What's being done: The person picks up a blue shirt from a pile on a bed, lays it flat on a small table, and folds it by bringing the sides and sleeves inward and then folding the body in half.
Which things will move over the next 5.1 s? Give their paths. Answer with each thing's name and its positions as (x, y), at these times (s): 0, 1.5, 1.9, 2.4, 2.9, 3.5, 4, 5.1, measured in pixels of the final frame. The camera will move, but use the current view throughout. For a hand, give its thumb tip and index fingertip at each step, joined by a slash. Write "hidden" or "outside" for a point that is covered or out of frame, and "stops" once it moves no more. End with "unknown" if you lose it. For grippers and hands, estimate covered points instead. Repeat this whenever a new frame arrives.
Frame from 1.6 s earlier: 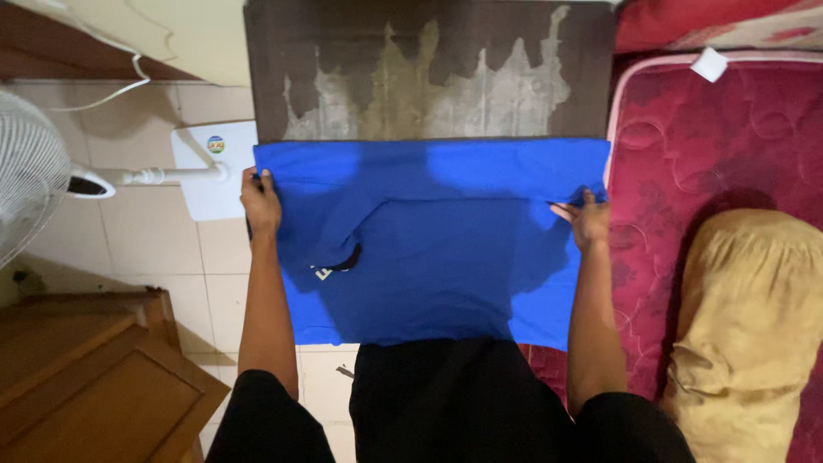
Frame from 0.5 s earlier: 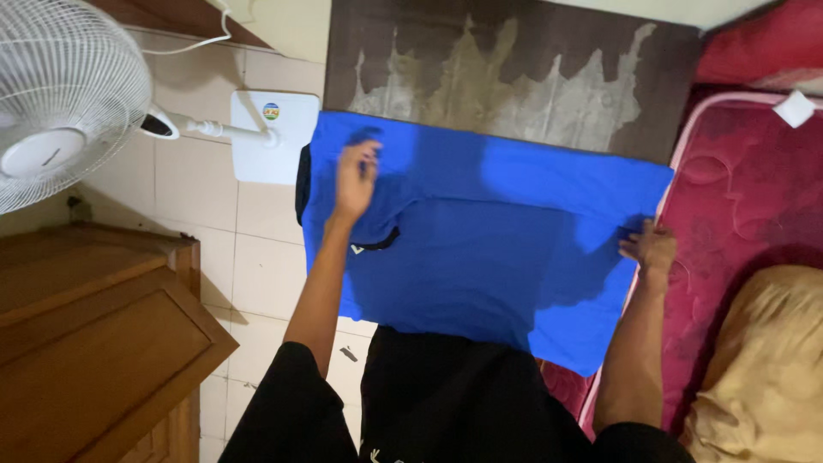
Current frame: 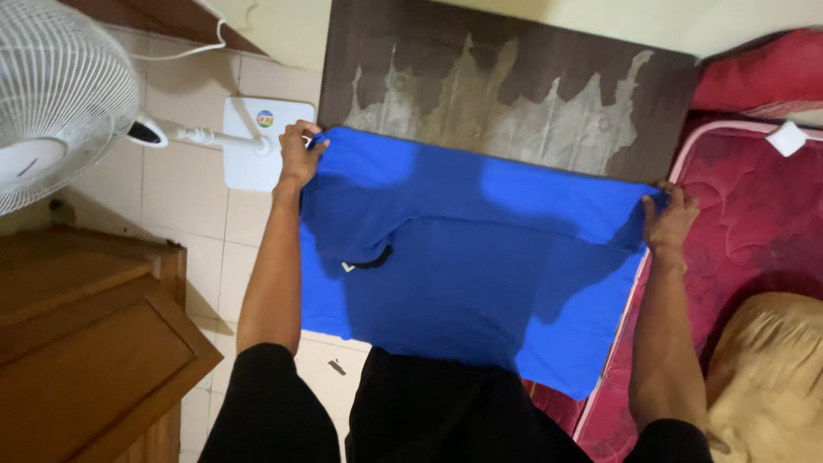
blue T-shirt with black trim: (473, 255) (478, 245) (485, 246) (483, 246) (476, 247) (485, 249) (478, 247) (483, 240)
left hand: (323, 142)/(315, 130) (345, 201)/(335, 199) (339, 209)/(334, 203) (398, 213)/(392, 191) (420, 196)/(428, 189) (399, 185)/(404, 171) (354, 145)/(337, 109) (351, 131)/(331, 96)
right hand: (644, 196)/(665, 180) (666, 214)/(669, 218) (659, 220)/(653, 218) (652, 218)/(647, 217) (656, 228)/(650, 225) (643, 220)/(667, 229) (642, 224)/(676, 234) (693, 160)/(703, 169)

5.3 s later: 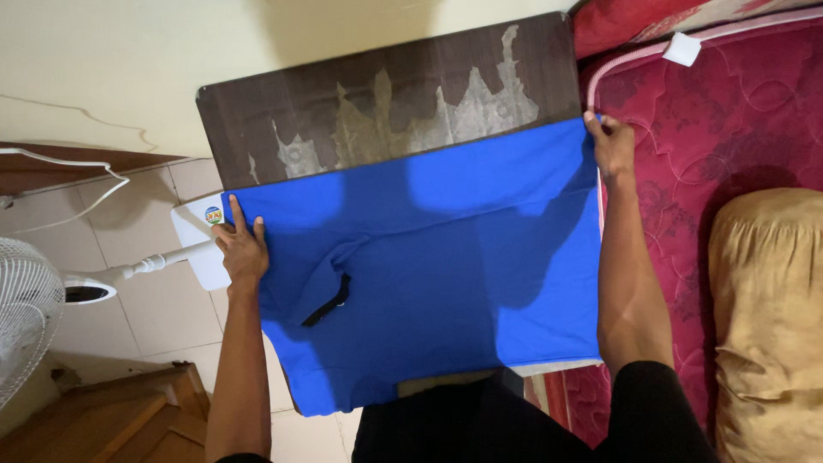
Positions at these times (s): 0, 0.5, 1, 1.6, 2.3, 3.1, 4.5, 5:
left hand: (261, 221)/(230, 199) (261, 220)/(229, 198) (260, 220)/(229, 198) (262, 234)/(228, 213) (305, 301)/(285, 297) (300, 319)/(278, 312) (295, 315)/(267, 303) (270, 276)/(262, 252)
right hand: (588, 117)/(586, 126) (585, 131)/(585, 130) (582, 129)/(597, 125) (576, 146)/(593, 131) (394, 271)/(386, 258) (355, 299)/(374, 284) (324, 343)/(315, 311) (326, 280)/(334, 267)

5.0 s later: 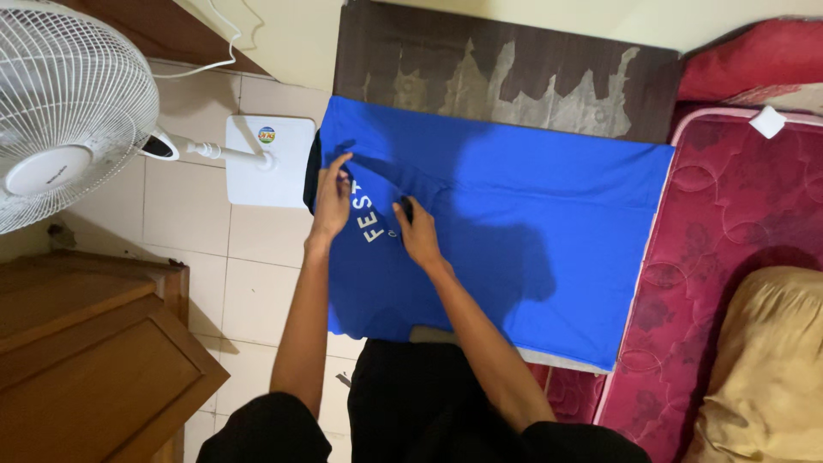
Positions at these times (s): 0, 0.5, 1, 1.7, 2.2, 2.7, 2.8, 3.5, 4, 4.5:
left hand: (344, 181)/(349, 154) (349, 152)/(347, 146) (349, 149)/(344, 137) (352, 155)/(332, 130) (392, 202)/(363, 187) (393, 209)/(366, 190) (392, 211)/(364, 190) (349, 158)/(347, 145) (343, 144)/(343, 140) (346, 140)/(347, 136)
right hand: (395, 205)/(403, 198) (425, 193)/(433, 194) (428, 198)/(443, 203) (408, 231)/(428, 231) (404, 218)/(399, 205) (406, 211)/(412, 187) (405, 211)/(414, 185) (425, 188)/(434, 180) (425, 187)/(433, 183) (428, 182)/(439, 176)

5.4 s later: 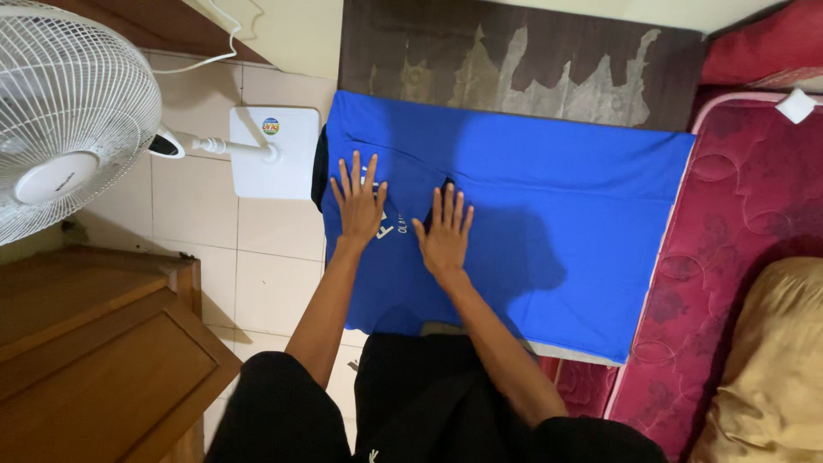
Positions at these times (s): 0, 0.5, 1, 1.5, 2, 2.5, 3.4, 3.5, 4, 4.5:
blue T-shirt with black trim: (495, 224) (492, 235) (498, 257) (504, 264) (510, 269) (513, 275) (504, 218) (505, 209) (504, 201) (522, 206)
left hand: (385, 185)/(376, 157) (357, 269)/(344, 244) (361, 333)/(329, 320) (366, 340)/(352, 336) (362, 342)/(359, 336) (340, 324)/(351, 309) (341, 214)/(359, 208) (341, 209)/(359, 203) (349, 188)/(367, 188) (389, 217)/(370, 198)
right hand: (416, 220)/(440, 191) (534, 319)/(556, 304) (610, 388)/(639, 385) (621, 379)/(644, 383) (632, 385)/(635, 383) (665, 376)/(654, 371) (675, 280)/(668, 276) (675, 271)/(669, 266) (680, 251)/(664, 241) (671, 245)/(681, 235)

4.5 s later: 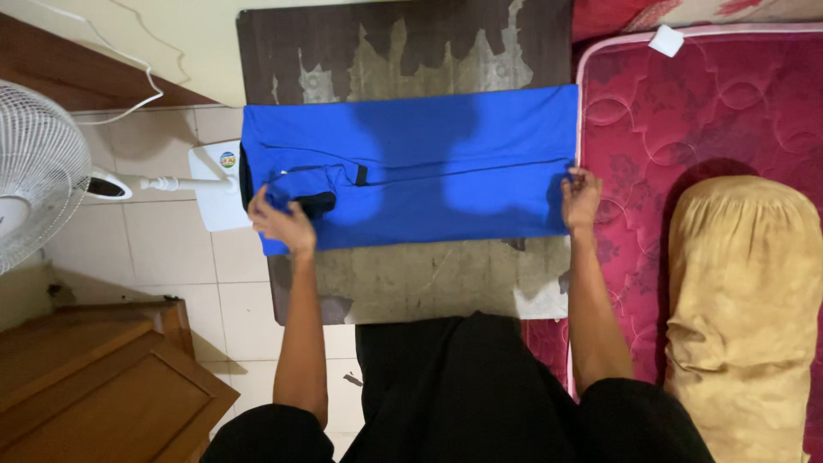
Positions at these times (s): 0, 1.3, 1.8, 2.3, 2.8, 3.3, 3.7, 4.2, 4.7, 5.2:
blue T-shirt with black trim: (411, 170) (408, 161) (406, 160) (408, 162) (407, 162) (390, 191) (381, 198) (374, 186) (366, 183) (362, 179)
left hand: (291, 204)/(265, 189) (364, 182)/(361, 174) (364, 182)/(359, 172) (363, 181)/(361, 172) (332, 220)/(324, 201) (269, 275)/(247, 266) (267, 265)/(245, 257) (263, 257)/(259, 254) (266, 258)/(257, 251) (253, 260)/(248, 254)
right hand: (565, 178)/(571, 167) (562, 158)/(568, 152) (553, 219)/(570, 214) (564, 218)/(576, 214) (553, 218)/(580, 206) (448, 223)/(449, 207) (319, 248)/(301, 224) (276, 171)/(277, 161) (270, 145)/(275, 133) (273, 130)/(276, 111)

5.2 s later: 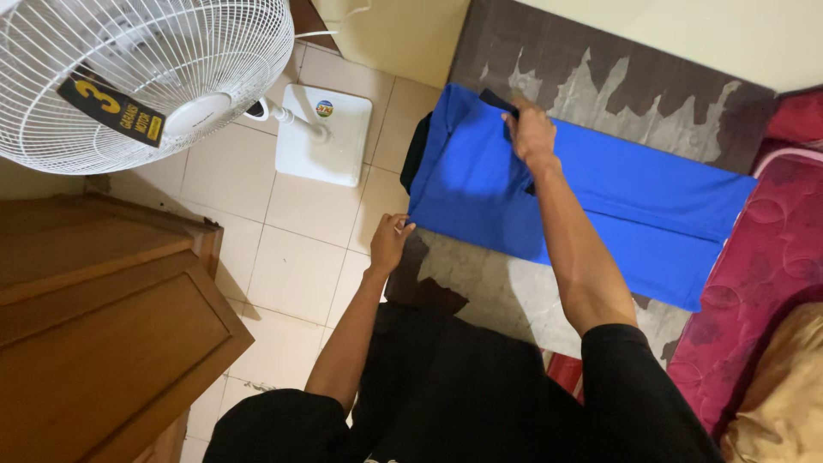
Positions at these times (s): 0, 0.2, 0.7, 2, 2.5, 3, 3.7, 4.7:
blue T-shirt with black trim: (572, 197) (573, 198) (576, 197) (570, 200) (574, 198) (587, 191) (586, 194) (586, 216)
left hand: (414, 226)/(408, 217) (413, 222)/(404, 220) (415, 218)/(405, 217) (525, 200)/(530, 190) (526, 189)/(527, 168) (456, 201)/(460, 178) (454, 201)/(459, 185) (439, 208)/(440, 189)
right hand: (504, 117)/(514, 100) (507, 116)/(514, 103) (514, 108)/(522, 101) (575, 219)/(583, 214) (578, 212)/(591, 207) (518, 118)/(520, 99) (491, 116)/(487, 98) (523, 238)/(524, 226)

